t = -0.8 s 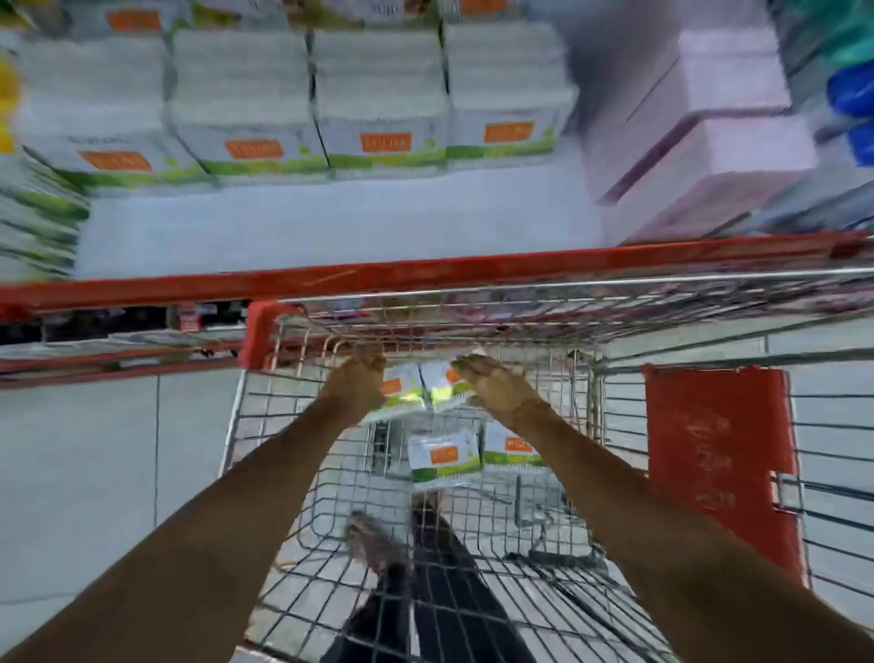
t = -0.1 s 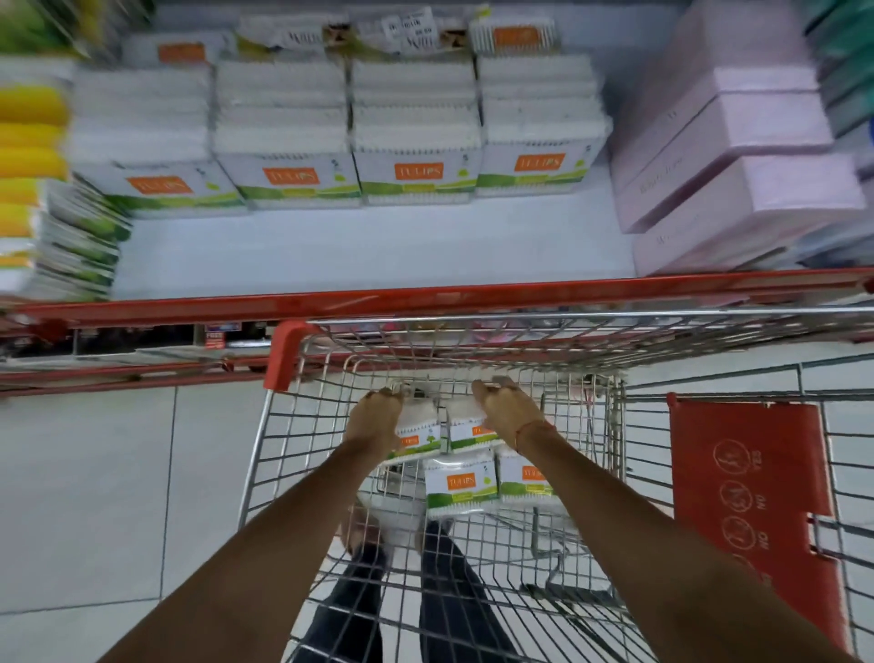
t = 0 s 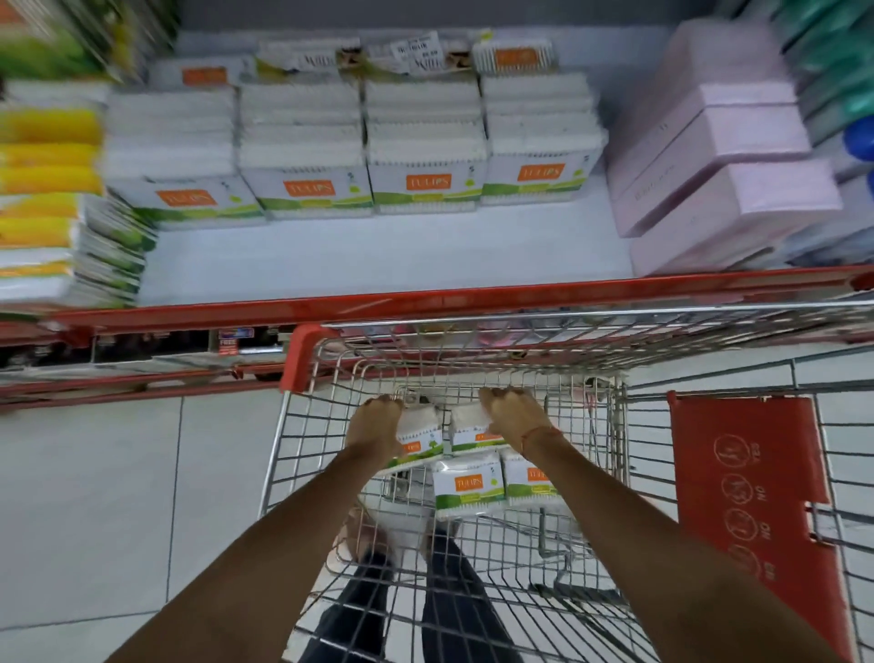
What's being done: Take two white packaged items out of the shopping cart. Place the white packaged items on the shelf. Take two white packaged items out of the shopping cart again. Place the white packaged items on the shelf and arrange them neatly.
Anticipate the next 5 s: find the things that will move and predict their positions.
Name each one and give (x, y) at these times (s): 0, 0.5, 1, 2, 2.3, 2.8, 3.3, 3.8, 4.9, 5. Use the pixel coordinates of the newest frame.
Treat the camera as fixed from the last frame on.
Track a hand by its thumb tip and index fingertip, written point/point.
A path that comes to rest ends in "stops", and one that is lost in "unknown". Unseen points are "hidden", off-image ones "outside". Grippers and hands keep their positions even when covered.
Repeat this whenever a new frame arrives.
white Tulips cotton swab pack: (414, 436) (341, 379) (178, 255) (151, 266) (151, 266) (151, 266) (151, 266) (151, 266) (151, 266) (167, 264)
white Tulips cotton swab pack: (478, 429) (455, 368) (291, 251) (298, 260) (298, 260) (298, 260) (298, 260) (298, 260) (298, 260) (306, 257)
white Tulips cotton swab pack: (468, 485) (468, 485) (468, 485) (468, 485) (468, 485) (479, 485) (457, 462) (462, 264) (455, 250) (455, 250)
white Tulips cotton swab pack: (534, 477) (534, 477) (534, 477) (534, 477) (534, 477) (529, 483) (540, 460) (584, 261) (572, 246) (572, 246)
left hand: (408, 452)/(400, 407) (336, 416)/(336, 331) (148, 282)/(151, 196) (433, 364)/(433, 359) (473, 440)/(464, 428) (474, 506)/(465, 452) (457, 481)/(446, 425) (450, 299)/(454, 194) (126, 265)/(164, 297) (131, 252)/(160, 279)
right hand: (494, 427)/(492, 395) (465, 389)/(456, 324) (299, 267)/(291, 186) (481, 392)/(483, 379) (541, 468)/(535, 438) (538, 489)/(541, 445) (562, 473)/(548, 420) (621, 299)/(615, 211) (313, 270)/(325, 276) (289, 261)/(317, 267)

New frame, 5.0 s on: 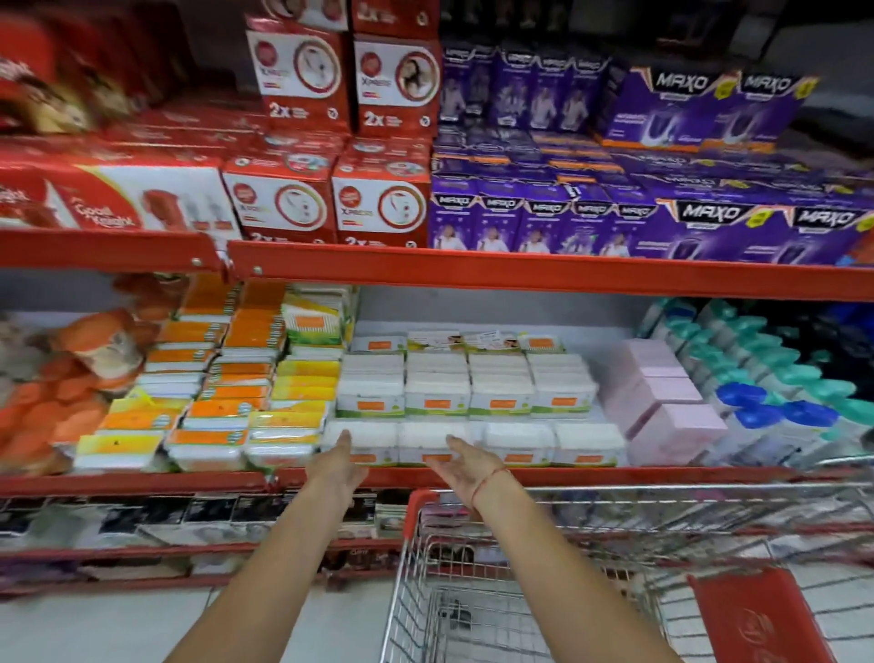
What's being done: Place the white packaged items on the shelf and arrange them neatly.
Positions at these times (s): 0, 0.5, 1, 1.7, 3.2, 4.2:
white Tulips cotton swab pack: (359, 442) (366, 418) (361, 415) (367, 415) (372, 409) (374, 411)
white Tulips cotton swab pack: (437, 442) (437, 421) (431, 414) stops
white Tulips cotton swab pack: (518, 443) (518, 443) (518, 443) (508, 430) (507, 407) (503, 415)
white Tulips cotton swab pack: (589, 444) (589, 444) (589, 444) (575, 426) (560, 398) (569, 406)
left hand: (351, 433)/(345, 451) (363, 413)/(356, 420) (387, 419)/(385, 434) (503, 420)/(500, 426) (398, 411)/(380, 351) (532, 420)/(510, 354)
right hand: (439, 441)/(441, 448) (432, 416)/(439, 425) (442, 416)/(444, 438) (578, 419)/(573, 443) (412, 426)/(429, 352) (548, 423)/(566, 352)

